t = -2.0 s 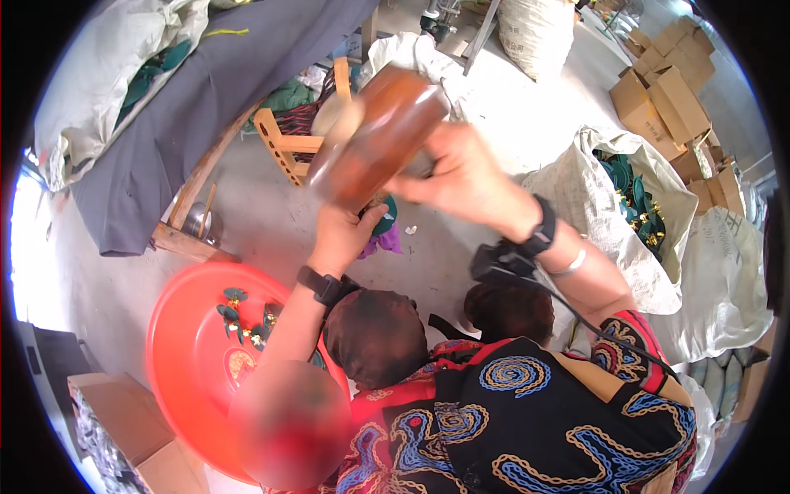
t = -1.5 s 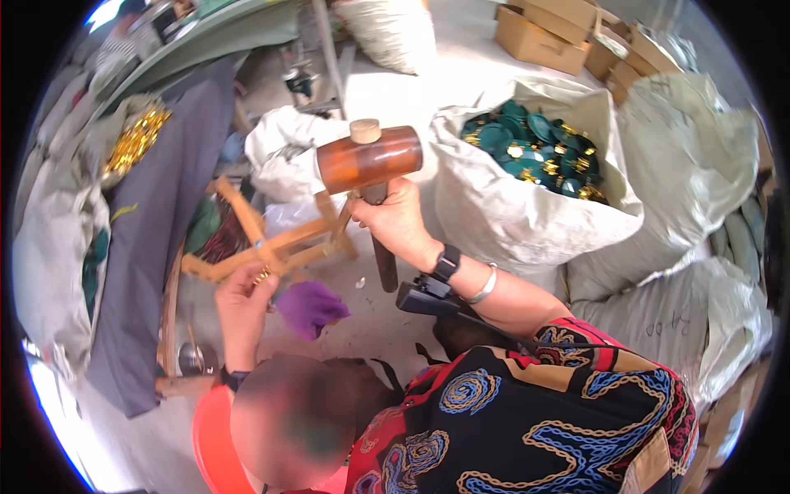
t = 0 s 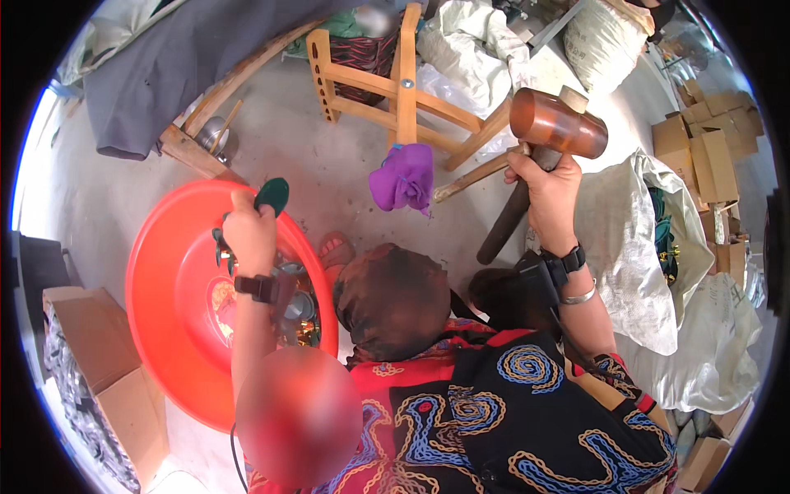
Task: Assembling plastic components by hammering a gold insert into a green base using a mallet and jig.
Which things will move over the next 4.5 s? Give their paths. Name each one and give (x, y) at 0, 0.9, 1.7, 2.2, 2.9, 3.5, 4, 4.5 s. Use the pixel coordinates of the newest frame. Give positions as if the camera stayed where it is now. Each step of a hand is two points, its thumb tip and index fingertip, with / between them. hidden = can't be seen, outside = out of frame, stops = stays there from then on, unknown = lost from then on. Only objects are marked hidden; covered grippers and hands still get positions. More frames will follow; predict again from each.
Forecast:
mallet with amber head: (553, 133) (497, 81) (528, 41) (571, 90) (557, 150) (532, 150) (533, 150) (600, 108)
wooden punch stick: (475, 175) (440, 137) (427, 127) (498, 124) (498, 183) (458, 191) (455, 188) (475, 137)
green base with gold insert: (270, 198) (419, 161) (424, 160) (415, 154) hidden hidden hidden hidden
green base with gold insert: (238, 220) (238, 220) (238, 220) (238, 220) (229, 222) (225, 223) (216, 222) (403, 158)
left hand: (258, 203)/(251, 200) (401, 181)/(414, 166) (423, 158)/(418, 148) (412, 154)/(413, 129) (528, 69)/(528, 36) (235, 223)/(226, 222) (217, 220)/(217, 216) (400, 166)/(413, 122)
right hand: (513, 158)/(522, 142) (469, 109)/(470, 87) (535, 101)/(544, 73) (529, 115)/(537, 101) (531, 179)/(540, 158) (500, 177)/(507, 161) (495, 176)/(504, 161) (533, 128)/(544, 110)

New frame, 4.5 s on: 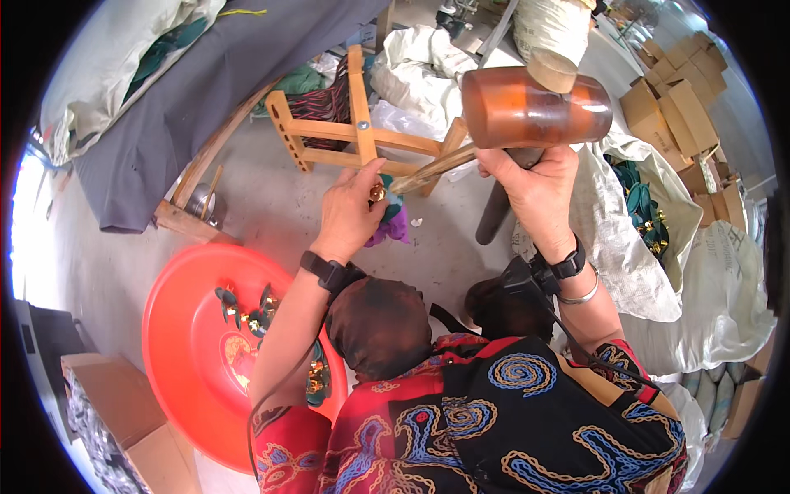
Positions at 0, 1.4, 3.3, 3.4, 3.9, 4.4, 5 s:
mallet with amber head: (536, 114) (389, 127) (471, 156) (471, 158) (483, 148) (534, 79) (416, 128)
wooden punch stick: (434, 168) hidden (435, 228) (434, 229) (439, 220) (419, 147) (396, 148)
green base with gold insert: hidden hidden hidden hidden (200, 304) (376, 187) (385, 188)
left hand: (383, 203)/(386, 163) (388, 192)/(386, 180) (218, 315)/(204, 312) (229, 309)/(213, 307) (207, 293)/(206, 294) (361, 180)/(367, 184) (398, 179)/(395, 165)
right hand: (481, 148)/(488, 129) (407, 165)/(404, 137) (448, 189)/(453, 175) (452, 191)/(458, 179) (466, 183)/(472, 167) (465, 115)/(474, 92) (401, 155)/(401, 129)

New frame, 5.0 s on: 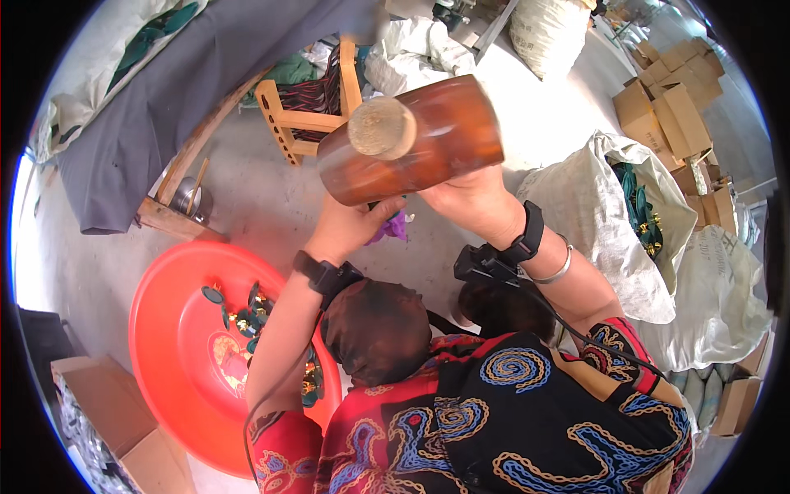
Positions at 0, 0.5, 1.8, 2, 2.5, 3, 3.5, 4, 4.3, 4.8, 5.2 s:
mallet with amber head: (411, 141) (443, 67) (512, 148) (518, 142) (525, 156) (555, 122) (510, 109) (488, 78) (504, 79) (433, 101) (542, 144)
wooden punch stick: (389, 158) (375, 156) (455, 200) (450, 195) (466, 217) (459, 174) (439, 177) (409, 176) (411, 162) (409, 173) (493, 179)
green base with gold insert: hidden hidden hidden hidden (237, 320) (285, 219) (405, 192) (415, 199) (415, 197) (416, 193) (491, 145)
left hand: (389, 188)/(386, 173) (387, 189)/(386, 175) (458, 92)/(447, 55) (200, 237)/(192, 225) (244, 317)/(230, 316) (269, 216)/(272, 205) (392, 178)/(388, 182) (418, 192)/(415, 175) (414, 193)/(411, 177) (411, 193)/(410, 175) (503, 160)/(503, 140)
right hand: (396, 168)/(396, 143) (492, 103)/(503, 87) (488, 182)/(494, 163) (486, 174)/(492, 158) (499, 191)/(502, 174) (508, 154)/(515, 139) (480, 150)/(481, 126) (498, 124)/(518, 102) (554, 98)/(558, 97) (448, 146)/(456, 123) (522, 171)/(525, 154)

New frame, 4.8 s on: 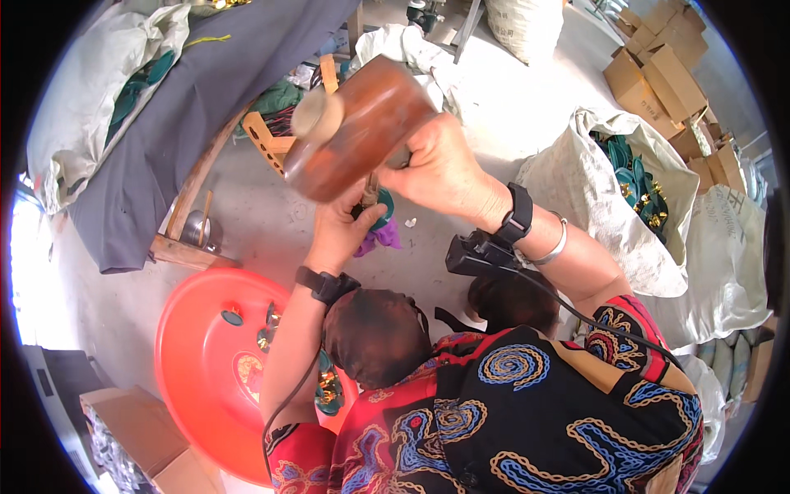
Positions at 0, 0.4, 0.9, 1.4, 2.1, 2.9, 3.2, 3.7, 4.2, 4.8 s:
mallet with amber head: (359, 130) (498, 138) (481, 161) (438, 146) (440, 166) (472, 166) (471, 166) (473, 128) (372, 173) (414, 90)
wooden punch stick: (370, 190) (449, 182) (435, 204) (423, 211) (424, 229) (427, 226) (425, 224) (388, 189) (377, 185) (368, 182)
green base with gold insert: (380, 207) (425, 155) hidden hidden hidden hidden hidden hidden hidden hidden
green base with gold insert: hidden hidden hidden hidden hidden (279, 314) (252, 300) (361, 212) (367, 213) (374, 213)
left hand: (375, 208)/(372, 192) (438, 167)/(440, 147) (614, 131)/(606, 53) unknown
right hand: (380, 167)/(385, 144) (479, 169)/(480, 151) (453, 179)/(462, 159) (436, 184)/(443, 171) (439, 196)/(445, 171) (453, 200)/(456, 190) (452, 196)/(453, 184) (426, 172)/(436, 130) (377, 189)/(375, 168) (439, 134)/(467, 125)

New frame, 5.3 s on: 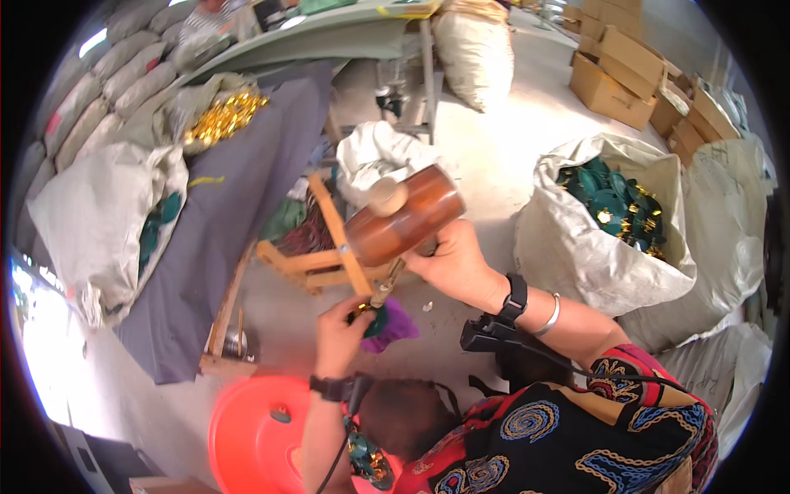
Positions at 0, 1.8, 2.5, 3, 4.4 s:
mallet with amber head: (405, 216) (450, 249) (363, 284) (392, 212) (429, 261)
wooden punch stick: (389, 282) (418, 313) (386, 299) (367, 289) (438, 322)
green base with gold insert: hidden (310, 361) (345, 341) (373, 324) hidden
left hand: (365, 315)/(362, 305) (306, 366)/(300, 353) (379, 317)/(369, 301) (373, 317)/(364, 307) (356, 260)/(343, 229)
right hand: (403, 262)/(395, 244) (433, 283)/(431, 272) (364, 301)/(355, 284) (425, 238)/(418, 221) (433, 296)/(430, 262)

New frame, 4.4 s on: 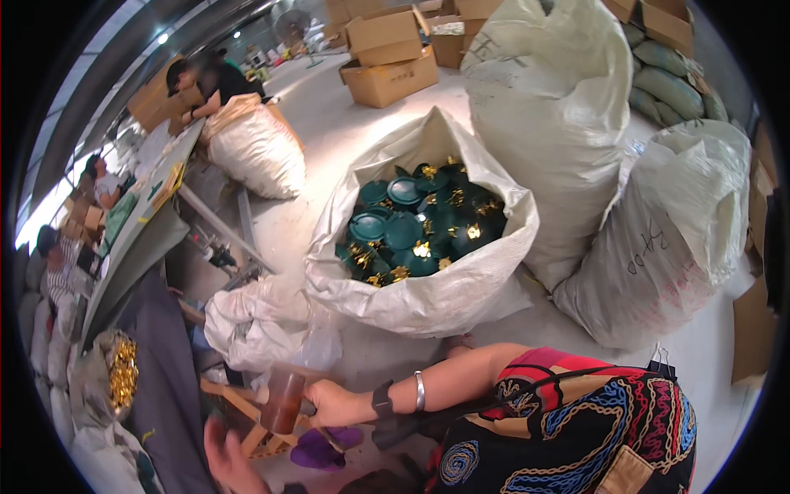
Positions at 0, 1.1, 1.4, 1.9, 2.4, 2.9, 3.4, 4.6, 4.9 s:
mallet with amber head: (285, 401) (294, 378) (266, 381) (235, 430) (209, 413) (224, 427) (256, 378) (280, 397) (290, 392)
wooden punch stick: (326, 436) (322, 427) (283, 433) (284, 433) (285, 434) (277, 429) (267, 422) (324, 433) (335, 433)
green base with gold insert: hidden outside outside (276, 460) (275, 458) (276, 457) hidden hidden hidden
left hand: (236, 440)/(217, 424) outside outside (290, 447)/(292, 441) (296, 439)/(289, 436) (292, 434)/(288, 434) (282, 457)/(273, 449) (331, 484)/(324, 473) (334, 483)/(329, 473)
right hand: (307, 422)/(287, 401) (313, 403)/(305, 397) (278, 410)/(272, 403) (249, 448)/(232, 442) (230, 430)/(222, 415) (248, 443)/(244, 426) (270, 403)/(273, 393) (305, 423)/(289, 399) (314, 421)/(299, 400)

